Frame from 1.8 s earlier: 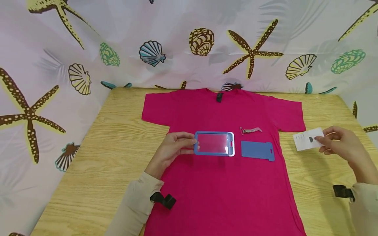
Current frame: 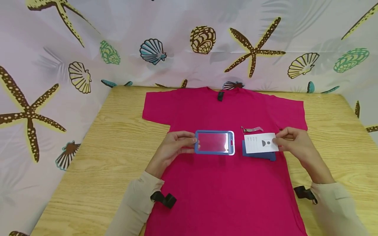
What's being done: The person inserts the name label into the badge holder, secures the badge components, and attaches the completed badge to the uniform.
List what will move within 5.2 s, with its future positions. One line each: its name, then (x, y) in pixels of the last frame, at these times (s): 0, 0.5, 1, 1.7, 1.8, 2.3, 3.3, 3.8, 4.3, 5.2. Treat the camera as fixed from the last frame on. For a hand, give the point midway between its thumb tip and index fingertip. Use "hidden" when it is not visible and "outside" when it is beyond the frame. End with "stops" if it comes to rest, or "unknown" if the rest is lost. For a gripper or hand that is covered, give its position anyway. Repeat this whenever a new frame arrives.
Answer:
blue badge holder frame with clear window: (215, 142) (215, 142) (216, 143) (216, 143) (216, 143) (216, 143) (218, 144) (227, 149) (231, 151) (226, 151)
white name card: (261, 143) (256, 138) (247, 140) (247, 139) (246, 140) (245, 142) (237, 145) (231, 148) (229, 151) (224, 151)
left hand: (186, 137) (185, 137) (187, 137) (187, 137) (187, 138) (187, 138) (189, 139) (196, 143) stops
right hand: (256, 136) (250, 134) (243, 135) (243, 134) (242, 134) (241, 135) (235, 140) (229, 143) (229, 145) (234, 138)

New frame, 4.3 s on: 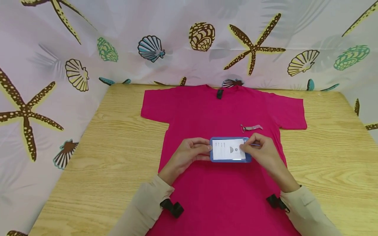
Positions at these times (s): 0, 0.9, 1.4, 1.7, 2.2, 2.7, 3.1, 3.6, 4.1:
blue badge holder frame with clear window: (230, 149) (225, 150) (219, 142) stops
white name card: (229, 149) (223, 150) (217, 142) stops
blue badge back cover: (257, 151) (257, 151) (257, 151) (257, 151) (259, 150) (260, 149) (260, 148) (260, 144) (264, 137)
left hand: (199, 143) (196, 142) (190, 137) stops
right hand: (228, 143) (233, 136) (249, 145) (248, 147) (248, 145) (251, 146) (252, 141) (254, 137) (257, 132)

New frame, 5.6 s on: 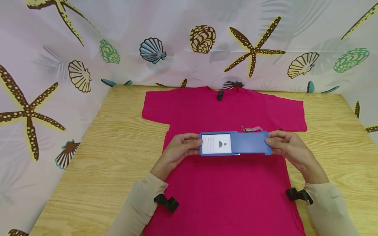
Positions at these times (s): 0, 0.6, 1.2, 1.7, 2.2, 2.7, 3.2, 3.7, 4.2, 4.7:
blue badge holder frame with clear window: (219, 144) (219, 145) (221, 146) (222, 147) (225, 150) (226, 150) (225, 151) (222, 153) (224, 152) (226, 154)
white name card: (217, 144) (216, 145) (214, 146) (213, 147) (212, 149) (211, 150) (210, 151) stops
blue badge back cover: (252, 143) (248, 144) (244, 146) (243, 148) (238, 150) (236, 151) (233, 153) stops
left hand: (191, 137) (191, 138) (192, 139) (193, 140) (196, 142) (197, 143) (196, 145) (196, 145) (196, 146) (197, 148)
right hand: (249, 138) (246, 139) (243, 142) (242, 144) (238, 147) (237, 147) (232, 150) (230, 153) (231, 152) (231, 155)

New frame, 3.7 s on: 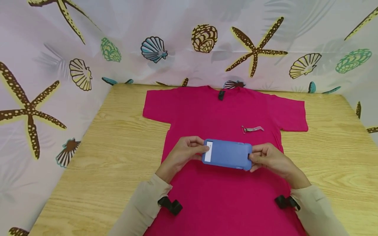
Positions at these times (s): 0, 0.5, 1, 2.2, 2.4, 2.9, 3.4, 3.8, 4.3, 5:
right hand: (231, 153) (232, 152) (232, 155) (228, 154) (229, 153) (228, 150) (228, 150) (228, 150) (237, 133) (235, 129)

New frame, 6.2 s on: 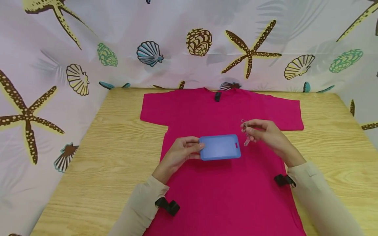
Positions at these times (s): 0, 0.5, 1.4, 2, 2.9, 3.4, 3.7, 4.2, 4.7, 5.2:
blue badge holder frame with clear window: (220, 147) (218, 144) (218, 142) (218, 143) (226, 148) (221, 157) (218, 164) (218, 166) (216, 168) (208, 176)
blue badge back cover: (221, 147) (219, 144) (219, 142) (219, 142) (226, 148) (221, 157) (218, 164) (218, 167) (216, 169) (208, 177)
metal badge pin with clear strap: (247, 135) (246, 133) (244, 135) (241, 135) (231, 141) (226, 146) (226, 146) (224, 148) (223, 149) (222, 155)
left hand: (192, 142) (190, 141) (190, 141) (190, 142) (202, 149) (203, 146) (203, 151) (206, 154) (207, 155) (206, 158)
right hand: (228, 126) (232, 128) (232, 130) (230, 131) (222, 135) (216, 138) (215, 139) (211, 142) (210, 144) (211, 152)

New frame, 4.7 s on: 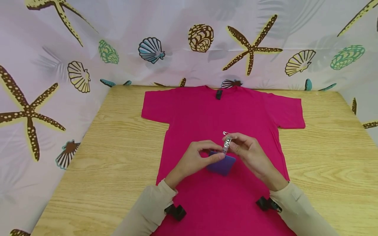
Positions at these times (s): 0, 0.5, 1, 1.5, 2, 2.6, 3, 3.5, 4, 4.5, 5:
blue badge holder frame with clear window: (220, 164) (211, 172) (208, 175) (204, 181) (208, 181) (209, 182) (210, 182) (211, 183) (212, 183) (213, 184) (217, 183)
blue badge back cover: (220, 165) (211, 172) (208, 176) (205, 181) (209, 181) (210, 182) (211, 182) (211, 182) (213, 182) (213, 183) (217, 182)
metal badge pin with clear strap: (227, 144) (226, 150) (226, 152) (226, 152) (227, 152) (228, 152) (228, 153) (229, 153) (228, 152) (226, 149) (227, 148)
left hand: (210, 151) (209, 154) (209, 156) (208, 159) (210, 159) (211, 159) (212, 160) (212, 160) (212, 160) (208, 158) (211, 157)
right hand: (213, 139) (214, 147) (213, 148) (213, 148) (214, 148) (215, 148) (215, 149) (215, 149) (215, 146) (216, 142) (215, 142)

